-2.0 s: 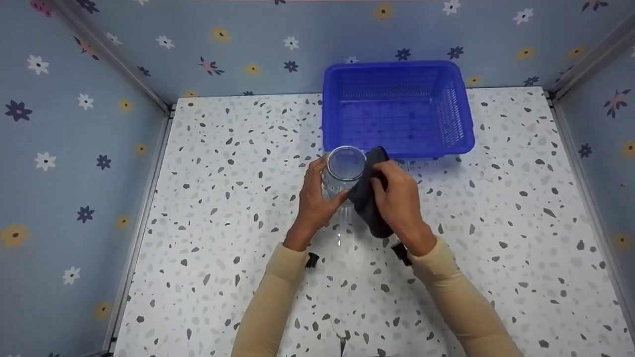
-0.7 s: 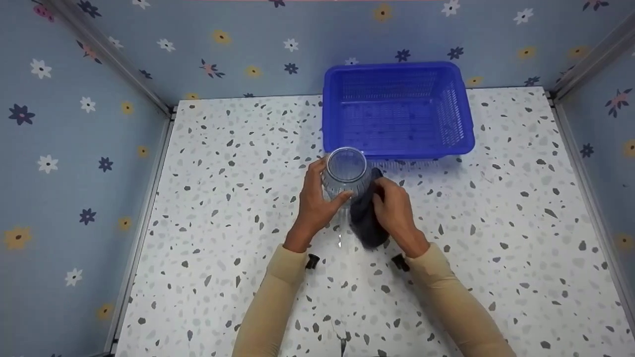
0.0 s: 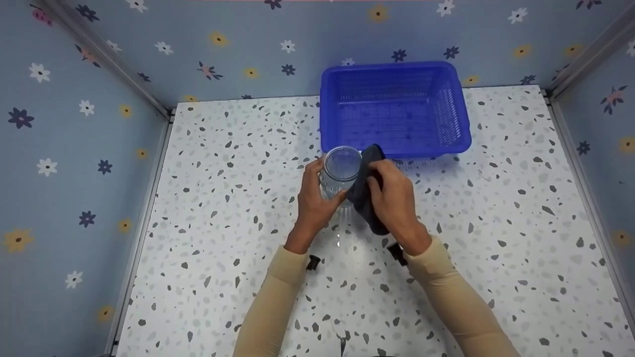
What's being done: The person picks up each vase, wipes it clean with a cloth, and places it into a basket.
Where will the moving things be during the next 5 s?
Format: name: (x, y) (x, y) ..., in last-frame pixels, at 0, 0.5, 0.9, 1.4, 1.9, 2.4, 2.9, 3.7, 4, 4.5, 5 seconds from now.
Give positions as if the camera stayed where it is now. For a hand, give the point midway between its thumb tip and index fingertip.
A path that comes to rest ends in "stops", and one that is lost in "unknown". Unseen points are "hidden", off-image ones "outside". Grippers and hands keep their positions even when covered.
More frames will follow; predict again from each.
dark gray cloth: (367, 190) (370, 195) (366, 205) (368, 189) (365, 186) (367, 199) (363, 209) (368, 187) (373, 189) (367, 199) (371, 209)
right hand: (362, 167) (368, 170) (365, 180) (365, 169) (362, 165) (367, 176) (361, 186) (361, 167) (365, 168) (362, 171) (367, 185)

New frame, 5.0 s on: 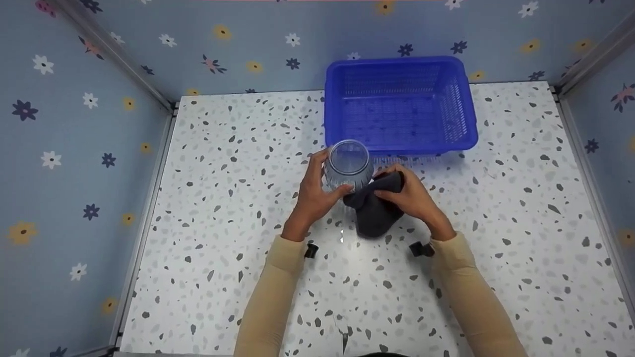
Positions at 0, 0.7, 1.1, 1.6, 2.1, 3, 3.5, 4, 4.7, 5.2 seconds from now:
clear glass vase: (348, 170) (348, 171) (348, 171) (347, 171) (348, 170) (348, 170) (343, 169) (333, 148) (364, 108) (387, 108)
dark gray cloth: (375, 205) (397, 214) (393, 232) (392, 236) stops
right hand: (371, 181) (395, 217) (396, 244) (384, 254) (381, 241) (425, 149) (426, 143) stops

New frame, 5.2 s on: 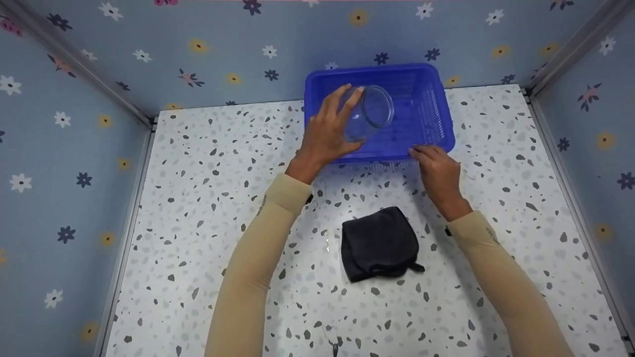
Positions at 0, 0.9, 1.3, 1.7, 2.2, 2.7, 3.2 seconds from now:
clear glass vase: (364, 116) (366, 122) (366, 123) (364, 127) (366, 130) (362, 135) (362, 135)
left hand: (356, 113) (368, 118) (370, 120) (375, 120) (379, 124) (377, 127) (373, 123)

